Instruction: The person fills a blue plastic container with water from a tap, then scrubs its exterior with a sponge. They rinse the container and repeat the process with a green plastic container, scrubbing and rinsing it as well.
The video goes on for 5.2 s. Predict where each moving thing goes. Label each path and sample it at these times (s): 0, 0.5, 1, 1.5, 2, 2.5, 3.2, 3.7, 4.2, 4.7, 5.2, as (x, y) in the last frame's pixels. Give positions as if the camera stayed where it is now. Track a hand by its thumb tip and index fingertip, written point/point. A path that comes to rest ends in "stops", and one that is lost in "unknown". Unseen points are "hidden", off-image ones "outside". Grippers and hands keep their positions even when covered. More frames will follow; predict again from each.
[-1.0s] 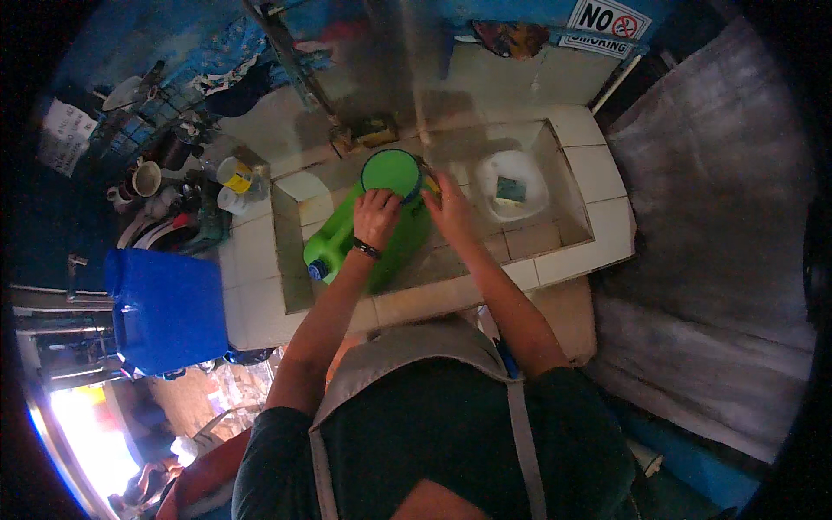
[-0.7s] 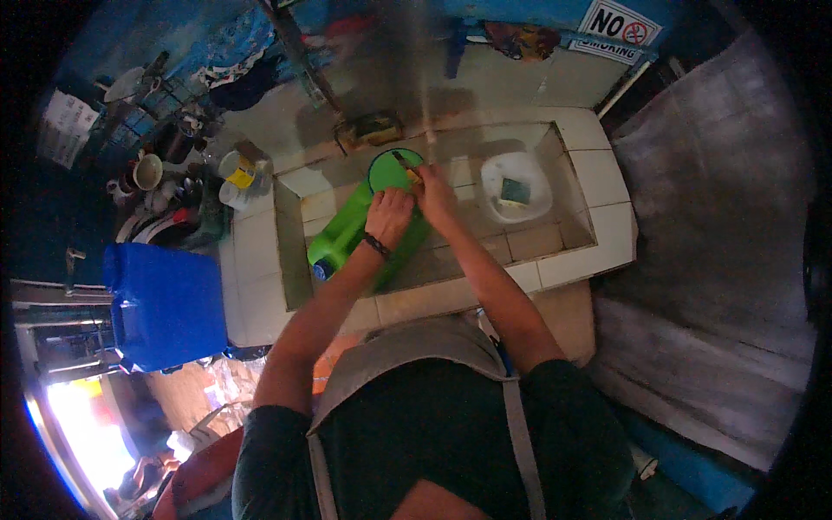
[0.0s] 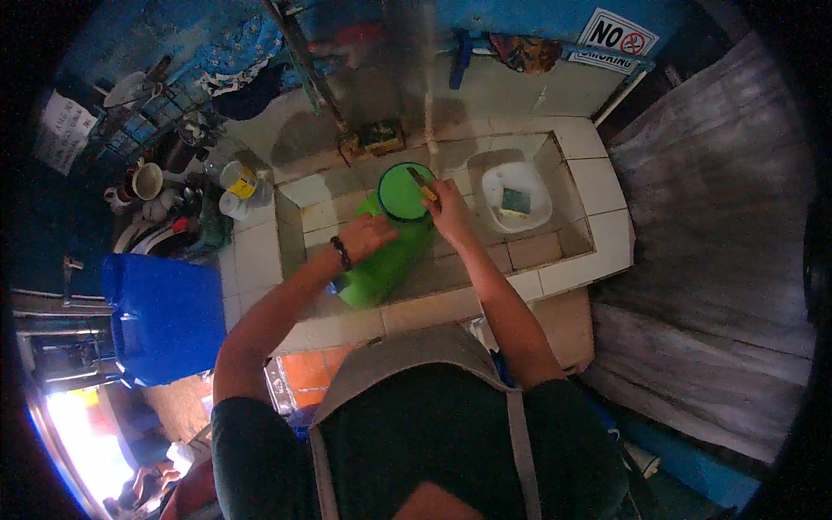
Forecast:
yellow and black utility knife: (424, 186) (428, 188) (444, 184) (433, 204) (426, 196) (439, 203) (435, 202) (439, 199) (447, 201) (437, 210) (541, 199)
blue plastic cap seal strip: (400, 218) (388, 205) (358, 159) (375, 221) (381, 215) (389, 220) (383, 217) (384, 218) (373, 211) (373, 214) (337, 231)
left hand: (386, 240)/(394, 232) (403, 231)/(411, 224) (324, 153)/(324, 153) (367, 226)/(360, 221) (369, 230)/(361, 225) (373, 233)/(366, 226) (370, 230)/(364, 224) (371, 230)/(365, 224) (368, 234)/(363, 226) (368, 231)/(363, 225) (340, 238)/(337, 232)
right hand: (427, 200)/(432, 185) (427, 201)/(435, 184) (429, 202)/(442, 184) (422, 213)/(431, 213) (418, 208)/(422, 214) (432, 213)/(436, 212) (427, 214)/(433, 214) (426, 211)/(429, 212) (435, 215)/(438, 213) (433, 221)/(436, 222) (525, 203)/(527, 204)

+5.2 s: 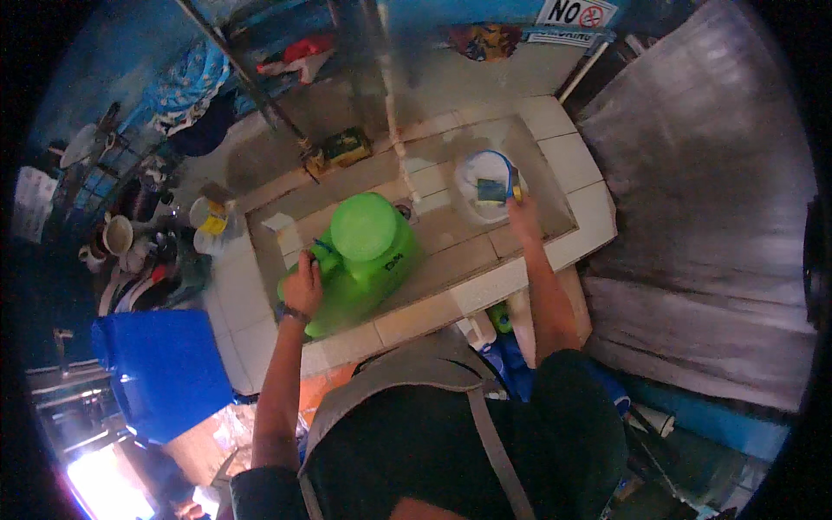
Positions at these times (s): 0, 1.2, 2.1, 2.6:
yellow and black utility knife: (516, 187) (258, 341) (239, 333) (239, 333)
left hand: (321, 260)/(317, 254) (258, 406)/(260, 413) (263, 406)/(269, 410) (251, 293)/(259, 292)
right hand: (500, 193)/(502, 193) (274, 352)/(270, 342) (321, 269)/(308, 258) (458, 251)/(458, 240)

